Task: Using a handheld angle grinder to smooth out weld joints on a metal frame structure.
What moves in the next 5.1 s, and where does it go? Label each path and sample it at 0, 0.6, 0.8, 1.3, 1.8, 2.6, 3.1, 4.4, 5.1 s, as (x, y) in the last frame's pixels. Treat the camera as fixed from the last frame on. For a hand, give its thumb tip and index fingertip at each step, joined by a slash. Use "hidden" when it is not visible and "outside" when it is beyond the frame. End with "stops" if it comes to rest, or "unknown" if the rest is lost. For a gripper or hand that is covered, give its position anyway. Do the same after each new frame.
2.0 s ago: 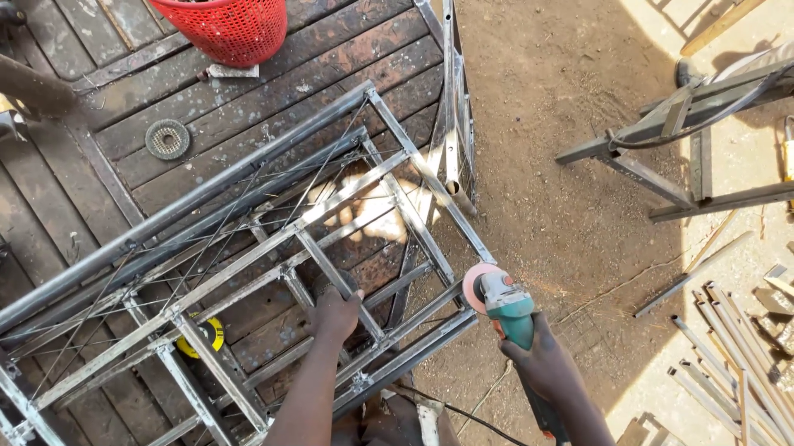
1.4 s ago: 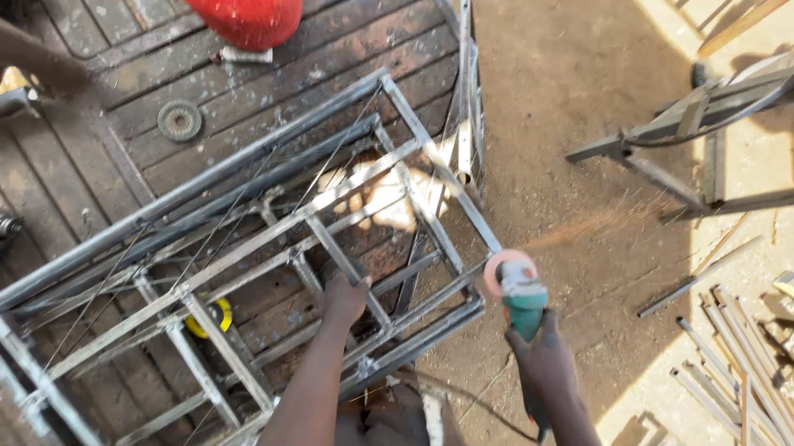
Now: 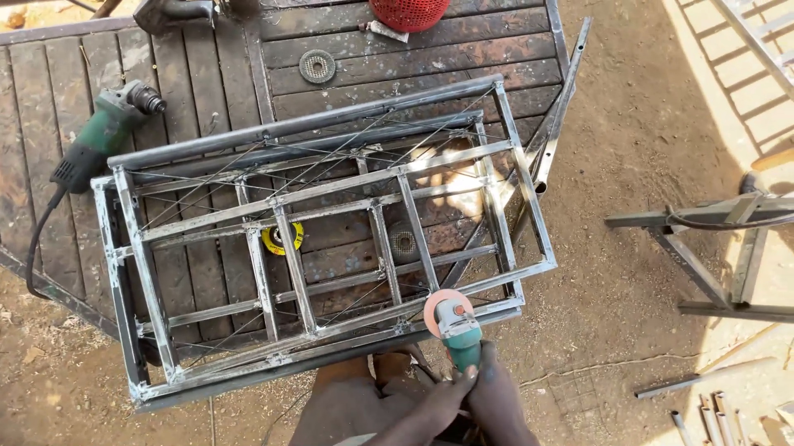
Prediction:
teal angle grinder with pink disc: (464, 352) (460, 358) (466, 346) (461, 341) (459, 343) (459, 357) (411, 248) (185, 263) (381, 257)
left hand: (470, 367)/(473, 396) (469, 364)/(474, 388) (469, 356)/(471, 376) (466, 347)/(462, 368) (462, 345)/(454, 370) (468, 359)/(464, 386) (424, 246)/(419, 269) (157, 275)/(212, 277) (179, 203)/(187, 214)
right hand: (464, 372)/(478, 345) (460, 372)/(471, 360) (473, 358)/(471, 356) (457, 355)/(468, 355) (457, 351)/(466, 352) (462, 367)/(465, 364) (408, 258)/(421, 254) (180, 283)/(210, 247) (355, 265)/(379, 255)

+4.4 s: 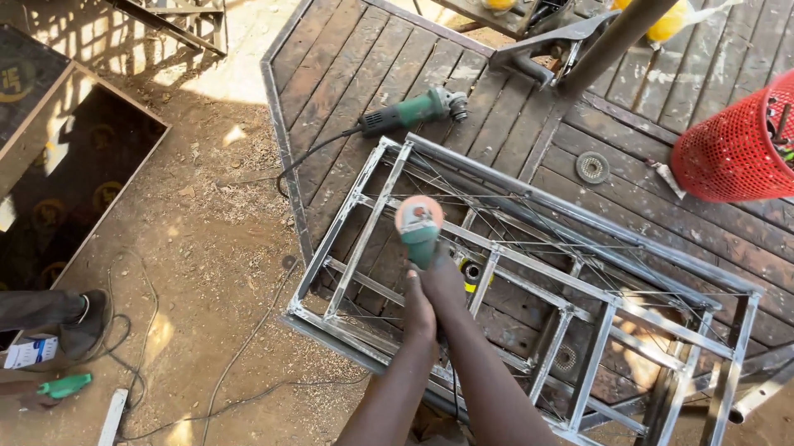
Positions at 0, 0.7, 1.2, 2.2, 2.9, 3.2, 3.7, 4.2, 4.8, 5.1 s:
teal angle grinder with pink disc: (422, 253) (590, 377) (607, 438) outside outside outside outside outside outside outside
welded metal frame with round top tube: (546, 287) (546, 287) (528, 286) outside outside outside outside outside outside outside
left hand: (422, 257)/(429, 277) (450, 207)/(446, 218) (543, 213)/(532, 191) outside/(617, 437) outside outside outside outside outside outside
right hand: (403, 263)/(433, 249) (566, 367)/(580, 369) unknown

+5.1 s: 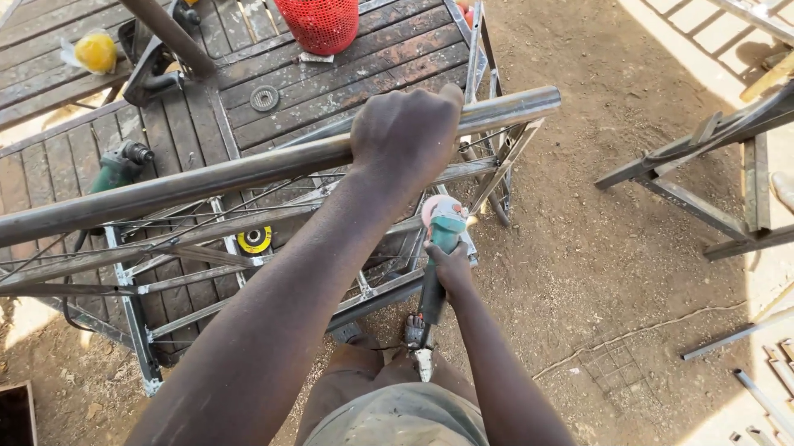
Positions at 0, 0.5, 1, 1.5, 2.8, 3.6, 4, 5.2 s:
teal angle grinder with pink disc: (443, 245) (446, 243) (445, 249) (446, 252) (407, 276) (450, 261) (445, 252) (394, 259)
welded metal frame with round top tube: (279, 217) (282, 217) (286, 217) (282, 221) (282, 220) (277, 211) (277, 210) (270, 203)
left hand: (442, 118)/(442, 125) (441, 124)/(441, 114) (441, 115)/(442, 114) (442, 114)/(443, 114) (446, 111)/(446, 122) (443, 103)/(443, 114) (443, 102)/(441, 115) (435, 94)/(445, 94)
right hand: (427, 246)/(448, 250) (430, 245)/(448, 245) (429, 250)/(448, 247) (430, 250)/(450, 249) (396, 279)/(413, 271) (434, 261)/(456, 261) (427, 254)/(450, 253) (382, 266)/(402, 255)

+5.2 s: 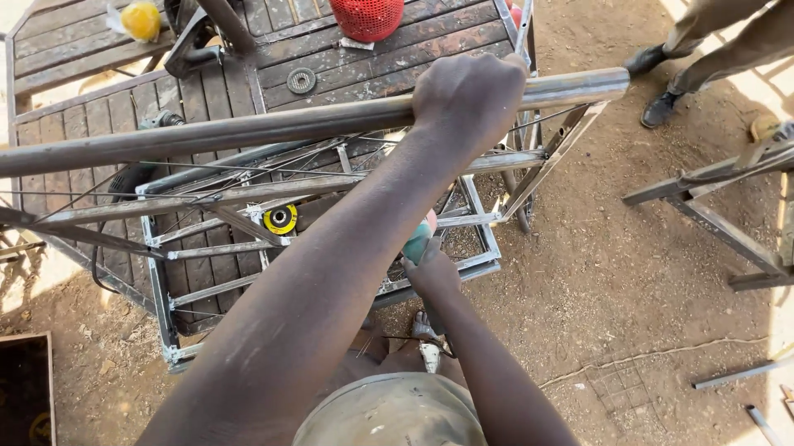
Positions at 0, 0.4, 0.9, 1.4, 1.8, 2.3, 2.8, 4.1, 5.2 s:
teal angle grinder with pink disc: (419, 253) (432, 254) (468, 270) (410, 272) (362, 238) (354, 231) (354, 227) (359, 224) (360, 231)
welded metal frame with round top tube: (310, 186) (298, 186) (295, 191) (277, 184) (264, 181) (269, 170) (265, 167) (278, 163) (278, 171)
left hand: (490, 90)/(499, 90) (489, 88)/(500, 88) (445, 132)/(427, 99) (316, 118)/(276, 99) (308, 119)/(273, 108) (318, 103)/(271, 94) (314, 97)/(270, 88) (328, 91)/(285, 78) (338, 91)/(292, 78)
right hand: (406, 259)/(427, 250) (417, 263)/(439, 253) (451, 273)/(476, 268) (395, 281)/(415, 270) (347, 245)/(371, 239) (337, 234)/(360, 229) (337, 236)/(362, 226) (344, 234)/(369, 230) (343, 236)/(368, 232)

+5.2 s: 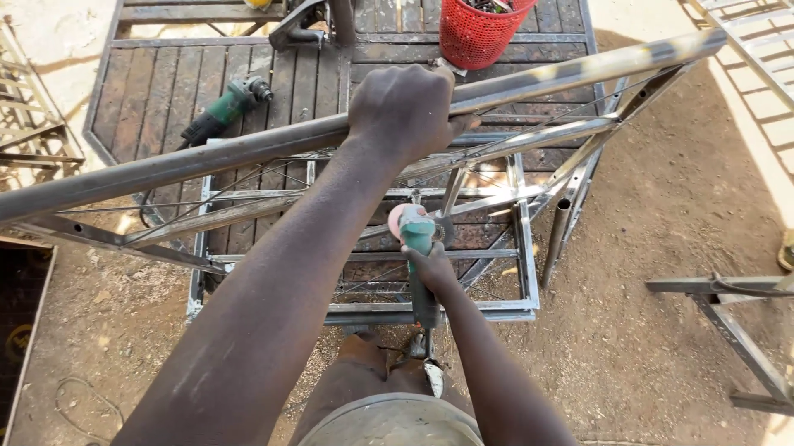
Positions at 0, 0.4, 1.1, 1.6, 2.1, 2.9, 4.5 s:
teal angle grinder with pink disc: (419, 249) (415, 244) (391, 267) (385, 270) (405, 263) (379, 271) hidden
welded metal frame with round top tube: (391, 176) (389, 172) (387, 166) (383, 167) (372, 172) (378, 170) (385, 170)
left hand: (477, 121)/(436, 96) (476, 118)/(432, 93) (473, 112)/(436, 88) (474, 112)/(432, 86) (471, 110)/(436, 84) (473, 108)/(442, 87) (474, 104)/(440, 55)
right hand: (405, 249)/(424, 252) (400, 242)/(422, 244) (379, 271)/(399, 268) (373, 269)/(393, 260) (389, 269)/(408, 268) (364, 267)/(387, 255) (354, 264)/(378, 251)

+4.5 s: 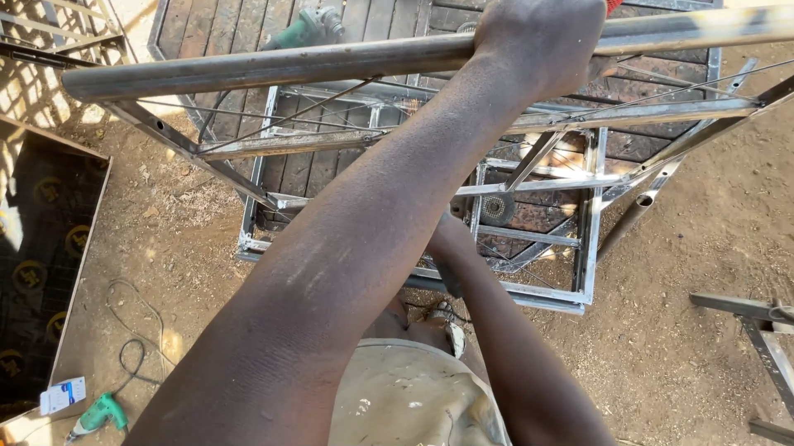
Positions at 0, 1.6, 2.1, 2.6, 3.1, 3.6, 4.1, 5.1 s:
teal angle grinder with pink disc: hidden hidden (446, 225) (462, 241) (436, 239) (437, 231) stops
welded metal frame with round top tube: (481, 128) hidden hidden hidden (487, 128) (493, 123) (501, 121) (502, 121)
right hand: (419, 222)/(443, 213) (406, 219)/(433, 208) (432, 233)/(457, 220) (451, 232)/(455, 237) (446, 218)/(415, 236) (443, 210)/(422, 231) (445, 211)/(419, 236) (447, 209)/(427, 229)

